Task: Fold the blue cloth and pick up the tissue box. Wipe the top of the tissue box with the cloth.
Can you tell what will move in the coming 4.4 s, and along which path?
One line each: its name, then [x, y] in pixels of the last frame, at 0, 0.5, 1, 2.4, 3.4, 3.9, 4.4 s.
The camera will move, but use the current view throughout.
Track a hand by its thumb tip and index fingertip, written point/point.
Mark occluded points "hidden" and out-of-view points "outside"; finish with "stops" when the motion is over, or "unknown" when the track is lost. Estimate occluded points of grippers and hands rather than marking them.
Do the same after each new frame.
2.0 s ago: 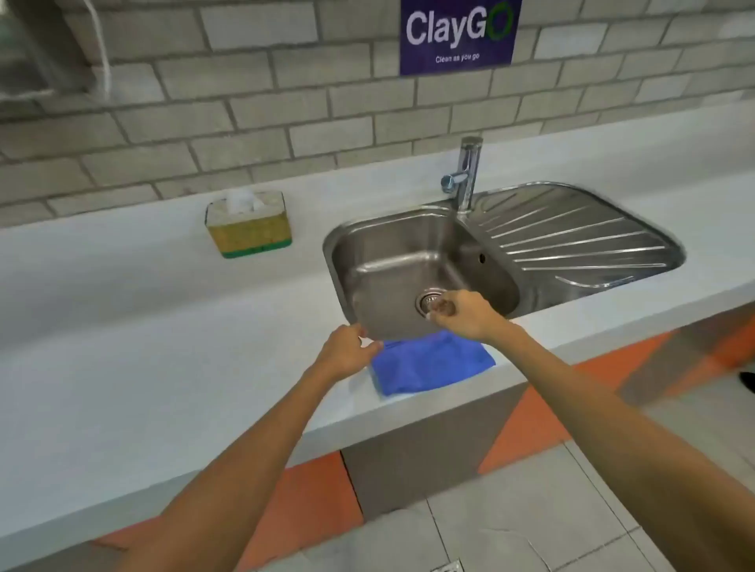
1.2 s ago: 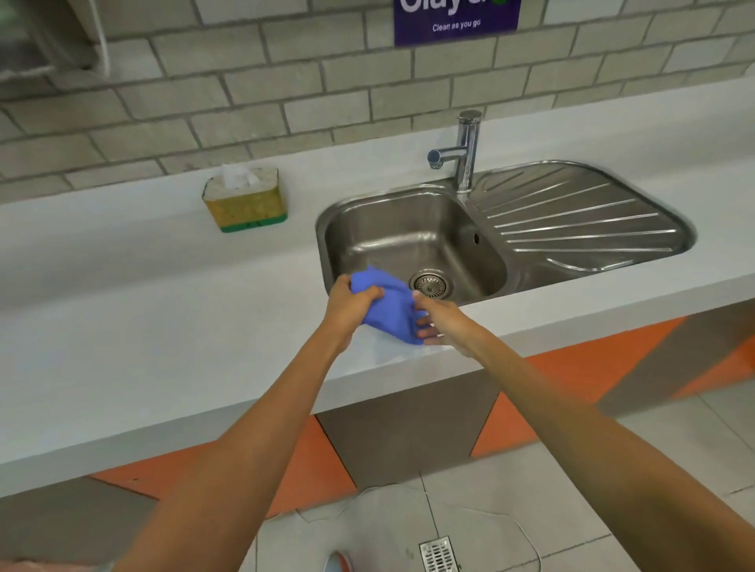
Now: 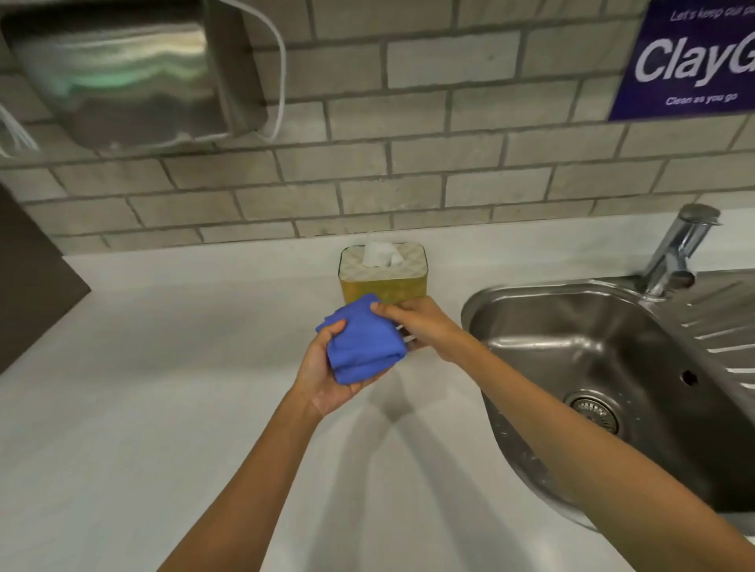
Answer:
blue cloth: [365, 341] [311, 292] [332, 284] [335, 306] [385, 310] [403, 309] [392, 308]
yellow and green tissue box: [383, 275] [383, 275] [386, 281] [402, 327] [405, 316] stops
left hand: [347, 322]/[372, 324] [314, 282]/[323, 287] [343, 278]/[341, 286] [341, 291]/[350, 319] [410, 322]/[392, 296] [425, 325]/[411, 297] [409, 322]/[398, 295]
right hand: [372, 303]/[373, 317] [425, 273]/[434, 270] [420, 276]/[414, 278] [433, 369]/[436, 282] [435, 351]/[432, 286] stops

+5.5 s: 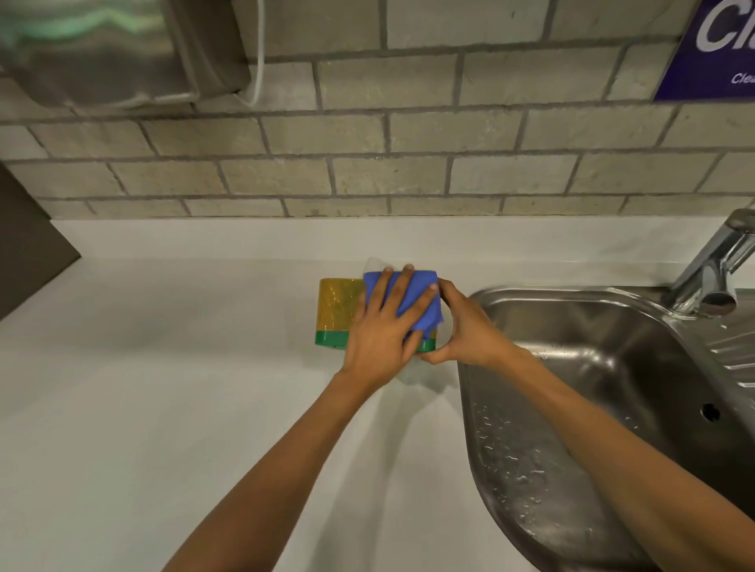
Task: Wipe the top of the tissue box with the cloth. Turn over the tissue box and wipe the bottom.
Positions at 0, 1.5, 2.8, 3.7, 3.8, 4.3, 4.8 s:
blue cloth: [405, 300] [308, 351] [301, 324] [320, 323] [319, 319] [318, 340] [319, 334]
yellow and green tissue box: [373, 314] [375, 340] [380, 315] [389, 320] [388, 325] [387, 332] [392, 338]
left hand: [424, 323]/[426, 285] [307, 333]/[310, 334] [305, 318]/[297, 306] [328, 311]/[326, 310] [325, 308]/[328, 309] [334, 326]/[327, 316] [336, 308]/[334, 323]
right hand: [413, 354]/[418, 284] [425, 351]/[421, 329] [433, 274]/[424, 281] [446, 307]/[439, 312] [447, 321]/[441, 320] [422, 353]/[441, 302] [431, 337]/[441, 310]

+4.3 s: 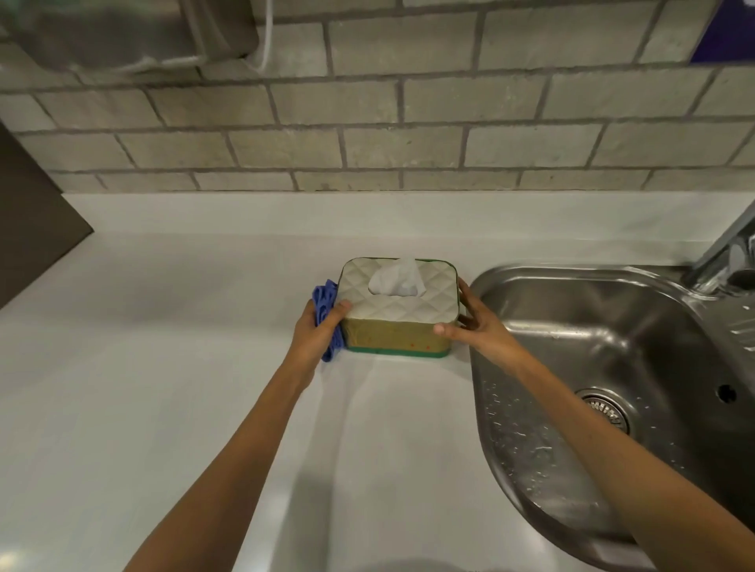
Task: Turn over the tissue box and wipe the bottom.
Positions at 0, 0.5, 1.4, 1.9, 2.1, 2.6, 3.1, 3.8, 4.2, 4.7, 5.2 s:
blue cloth: [328, 314] [330, 308] [332, 265] [361, 292] [363, 306] [361, 312] [363, 301] [402, 326] [432, 325] [346, 295] [397, 284]
left hand: [345, 301]/[337, 290] [347, 282]/[345, 297] [336, 260]/[340, 258] [400, 304]/[381, 274] [393, 323]/[383, 293] [385, 329]/[380, 295] [384, 314]/[376, 284] [422, 346]/[420, 309] [445, 356]/[467, 332] [349, 297]/[332, 271] [422, 301]/[414, 268]
right hand: [433, 328]/[453, 278] [443, 311]/[452, 286] [450, 278]/[434, 281] [437, 274]/[432, 284] [442, 276]/[430, 287] [442, 278]/[436, 288] [437, 279]/[434, 290] [435, 279]/[431, 294] [438, 281]/[426, 301] [432, 286]/[430, 292] [426, 294]/[426, 299]

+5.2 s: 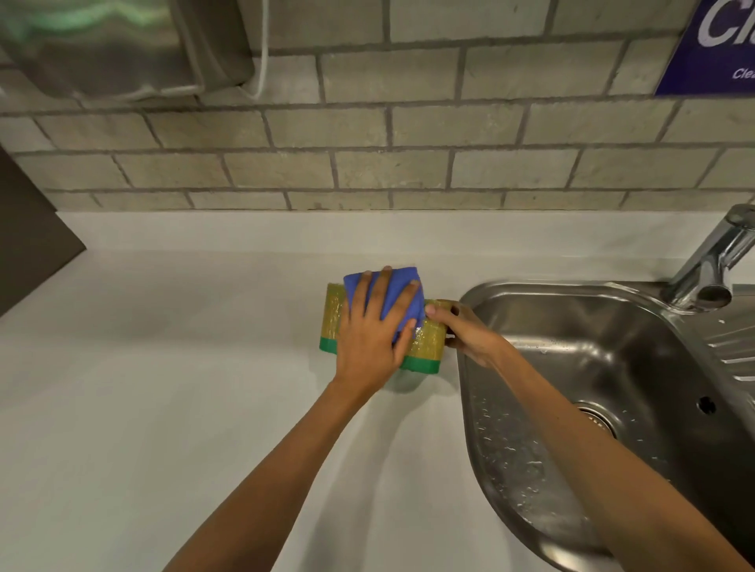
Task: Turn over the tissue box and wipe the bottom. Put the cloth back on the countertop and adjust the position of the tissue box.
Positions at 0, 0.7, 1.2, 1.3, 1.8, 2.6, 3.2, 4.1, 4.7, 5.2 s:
blue cloth: [386, 301] [328, 357] [320, 387] [318, 407] [362, 493] outside outside outside hidden hidden
yellow and green tissue box: [385, 328] [382, 334] [386, 336] [386, 336] [386, 336] [386, 336] [386, 336] [388, 336] [389, 274] [388, 258]
left hand: [410, 317]/[403, 285] [305, 326]/[319, 342] [304, 372]/[323, 375] [305, 388]/[330, 386] [367, 448]/[401, 472] outside/[521, 564] [520, 522]/[496, 511] [342, 334]/[325, 333] [351, 270]/[342, 274] [349, 246]/[346, 257]
right hand: [415, 310]/[415, 315] [413, 361]/[435, 289] [424, 345]/[467, 293] [407, 380]/[429, 339] [372, 488]/[376, 453] outside [646, 563]/[650, 524] [427, 347]/[439, 341] [417, 278]/[430, 274] [416, 260]/[429, 256]

